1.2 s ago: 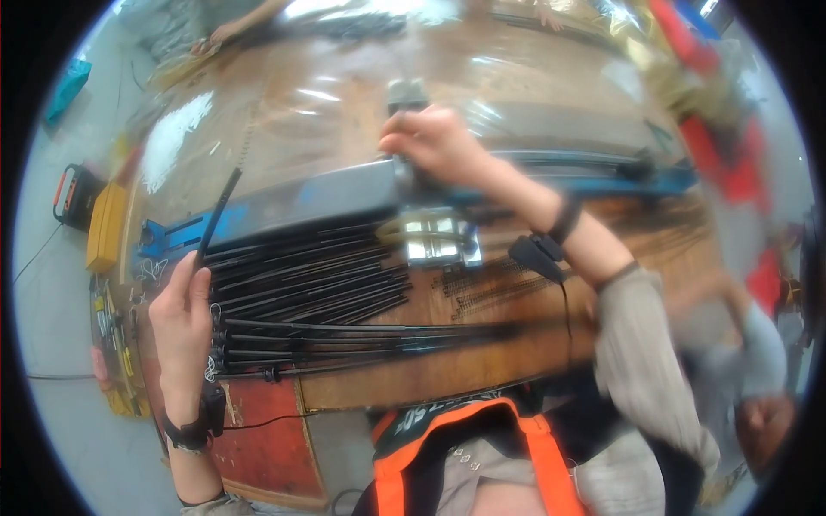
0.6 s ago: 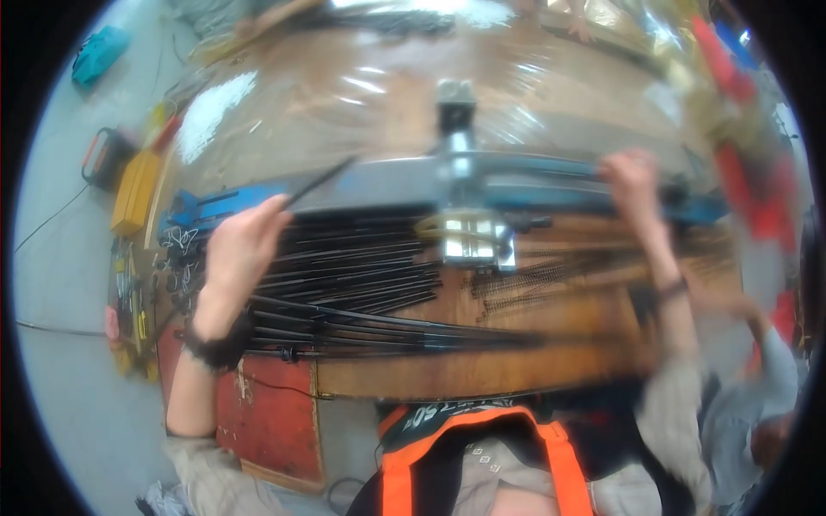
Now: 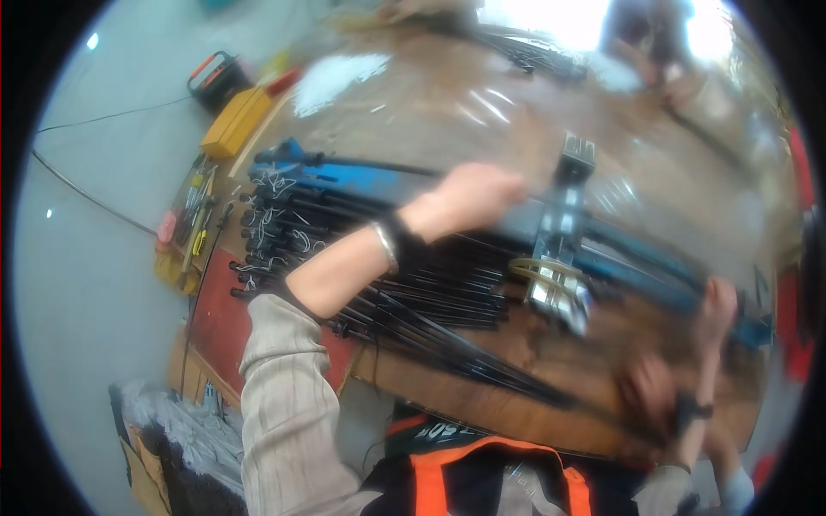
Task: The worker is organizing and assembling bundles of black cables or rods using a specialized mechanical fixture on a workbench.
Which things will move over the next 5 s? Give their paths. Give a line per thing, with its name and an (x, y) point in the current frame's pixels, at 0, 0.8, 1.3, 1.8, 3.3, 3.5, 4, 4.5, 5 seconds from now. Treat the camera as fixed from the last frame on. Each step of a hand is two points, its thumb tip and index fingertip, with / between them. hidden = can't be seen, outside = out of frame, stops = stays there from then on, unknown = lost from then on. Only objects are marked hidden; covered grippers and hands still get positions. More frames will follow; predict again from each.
black tubular shaft: (410, 170) (409, 177) (406, 178) (418, 155) (447, 287) (419, 312) stops
black tubular shaft: hidden hidden hidden hidden hidden hidden (362, 145) (356, 179) (419, 163)
long thin coil spring: (652, 252) (631, 249) hidden hidden (622, 389) (612, 386) hidden hidden hidden
long thin coil spring: hidden hidden hidden hidden hidden (645, 340) (613, 152) (552, 173) (656, 253)
left hand: (522, 197)/(510, 195) (527, 206)/(512, 205) (518, 197)/(506, 196) (512, 190)/(507, 191) (536, 332)/(560, 326) (493, 247)/(516, 238) (351, 154)/(362, 129) (357, 179)/(365, 159) (526, 196)/(514, 192)
right hand: (711, 283)/(711, 283) (686, 301)/(690, 284) (628, 320)/(633, 308) (593, 330)/(602, 310) (608, 368)/(623, 360) (650, 361)/(661, 353) (564, 174)/(562, 170) (539, 188)/(543, 191) (714, 287)/(715, 286)

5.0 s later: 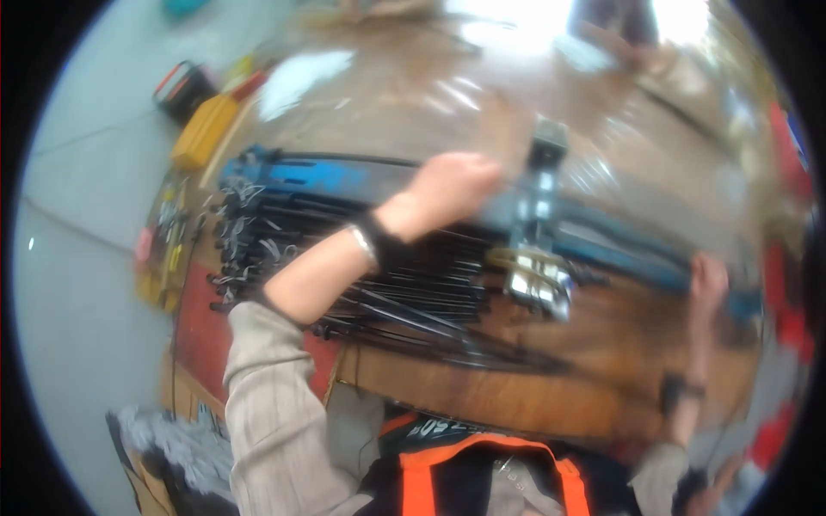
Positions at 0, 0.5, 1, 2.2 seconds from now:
long thin coil spring: (635, 232) (634, 230) (592, 220) hidden
right hand: (697, 262)/(698, 261) (693, 263)/(693, 263) (632, 283)/(634, 268) (639, 285)/(635, 273)

